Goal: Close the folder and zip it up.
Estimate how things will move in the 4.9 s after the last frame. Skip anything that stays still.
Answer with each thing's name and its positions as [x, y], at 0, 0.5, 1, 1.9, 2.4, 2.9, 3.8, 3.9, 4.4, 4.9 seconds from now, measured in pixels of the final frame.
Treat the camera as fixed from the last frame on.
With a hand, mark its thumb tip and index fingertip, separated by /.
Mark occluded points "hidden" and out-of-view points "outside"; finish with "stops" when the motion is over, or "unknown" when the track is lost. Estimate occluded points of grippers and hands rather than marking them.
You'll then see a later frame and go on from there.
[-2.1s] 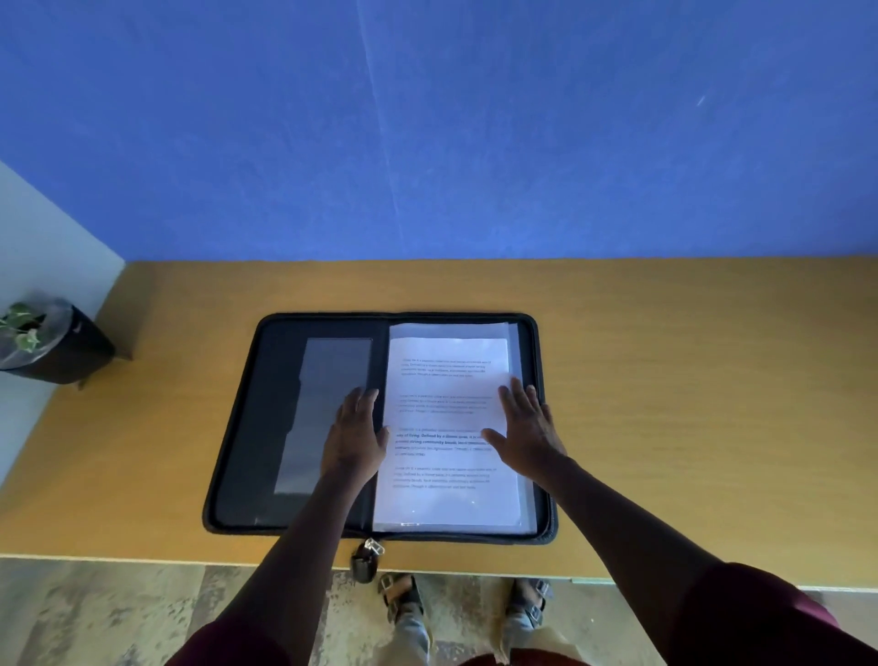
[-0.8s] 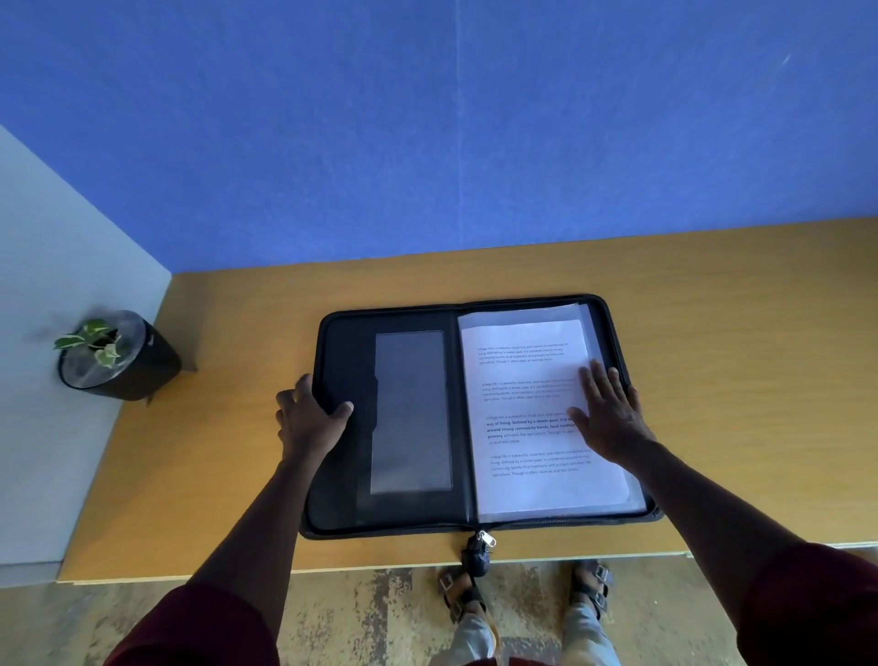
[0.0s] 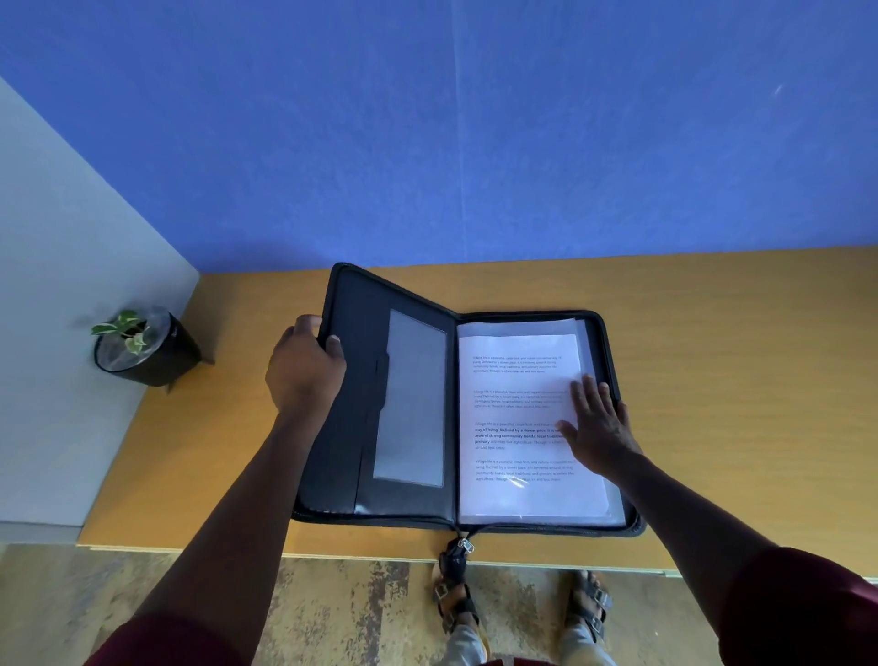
maroon and black zip folder: [458, 416] [478, 417] [528, 411] [577, 407] [558, 411] [548, 412] stops
left hand: [330, 334]/[316, 318] [378, 305]/[372, 290] [448, 291]/[441, 298] [617, 341]/[602, 352] [623, 370]/[602, 371] [618, 383]/[577, 364] [531, 493]/[512, 444] [518, 504]/[498, 452] [477, 555]/[465, 486] [459, 542]/[455, 527]
right hand: [561, 421]/[578, 380] [569, 426]/[581, 379] [601, 422]/[609, 375] [653, 415]/[676, 372] [652, 416]/[676, 375] [654, 419]/[676, 376] [572, 485]/[582, 436] [562, 500]/[566, 454] [508, 537]/[500, 521] [467, 547]/[473, 544]

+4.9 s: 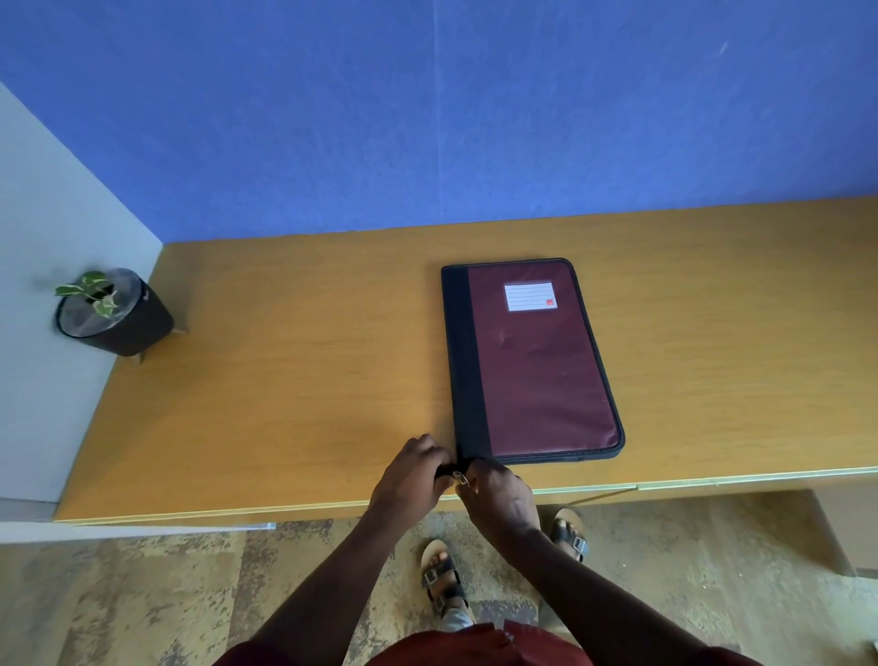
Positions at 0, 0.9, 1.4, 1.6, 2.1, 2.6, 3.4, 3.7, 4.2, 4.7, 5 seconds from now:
left hand: [454, 477]/[449, 465] [451, 468]/[443, 463] [448, 467]/[443, 465] [451, 470]/[444, 465] [451, 470]/[444, 457] [454, 472]/[454, 457] [468, 386]/[452, 380] [488, 370]/[445, 326] [482, 345]/[441, 304] [478, 325]/[437, 294] [476, 312]/[435, 288]
right hand: [462, 479]/[467, 477] [506, 470]/[504, 484] [551, 468]/[557, 480] [573, 468]/[582, 479] [624, 451]/[628, 466] [627, 422]/[629, 423] [624, 415]/[628, 416] [623, 409]/[624, 408] [617, 382]/[616, 380] [608, 344]/[606, 341] [599, 324]/[599, 319]

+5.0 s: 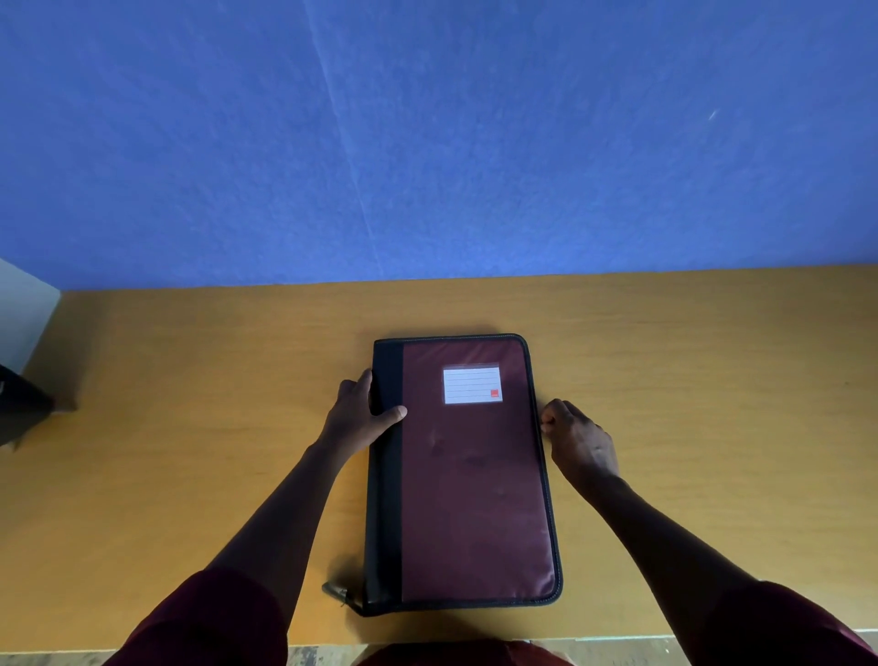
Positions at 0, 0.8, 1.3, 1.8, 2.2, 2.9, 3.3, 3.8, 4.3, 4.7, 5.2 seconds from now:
left hand: [405, 407]/[364, 368] [411, 389]/[365, 345] stops
right hand: [550, 427]/[550, 421] [538, 348]/[535, 346] [511, 330]/[507, 330] [509, 331]/[508, 329] [495, 322]/[497, 318] [463, 323]/[457, 316] [454, 325]/[448, 318] [454, 317]/[450, 314] [458, 322]/[457, 310] [480, 323]/[480, 308] [425, 320]/[420, 310]

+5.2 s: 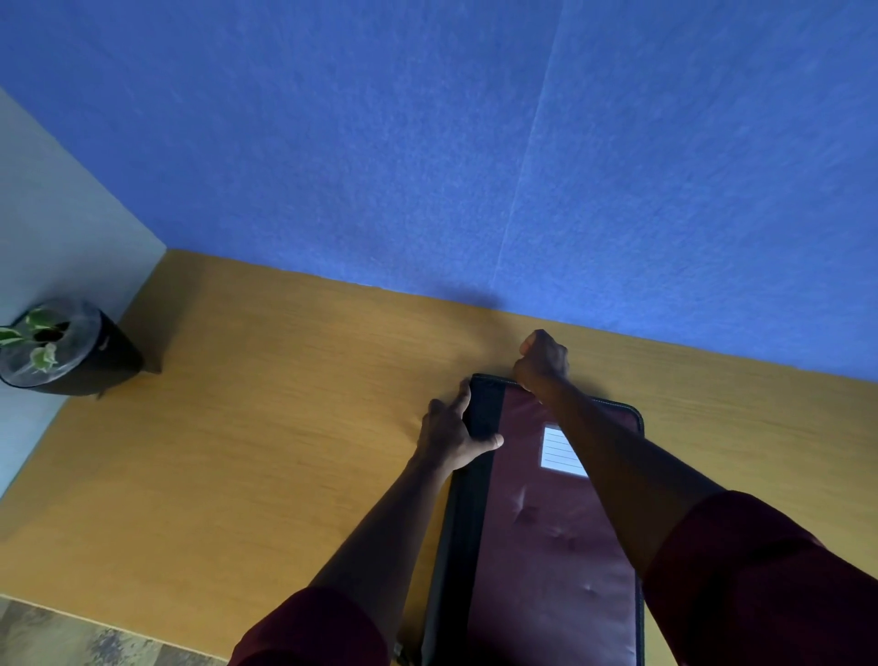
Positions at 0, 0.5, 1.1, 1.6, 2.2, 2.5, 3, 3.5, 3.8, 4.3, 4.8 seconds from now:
maroon and black zip folder: [543, 523] [542, 524] [542, 534] [542, 540] [542, 541] [541, 540] [514, 516] [429, 452] [396, 424] [393, 409] [388, 408]
left hand: [504, 438]/[464, 376] [503, 438]/[465, 376] [500, 440]/[460, 383] [499, 508]/[451, 447] [498, 577]/[443, 512] [499, 578]/[447, 515] [467, 550]/[416, 489] [377, 472]/[332, 421] [347, 446]/[310, 399] [342, 430]/[309, 386] [374, 426]/[358, 359]
right hand: [530, 365]/[525, 351] [505, 362]/[498, 354] [551, 427]/[573, 394] [587, 524]/[625, 489] [602, 578]/[644, 546] [602, 577]/[641, 559] [572, 548]/[614, 526] [482, 471]/[524, 452] [448, 443]/[491, 424] [442, 430]/[481, 412] [416, 422]/[451, 381]

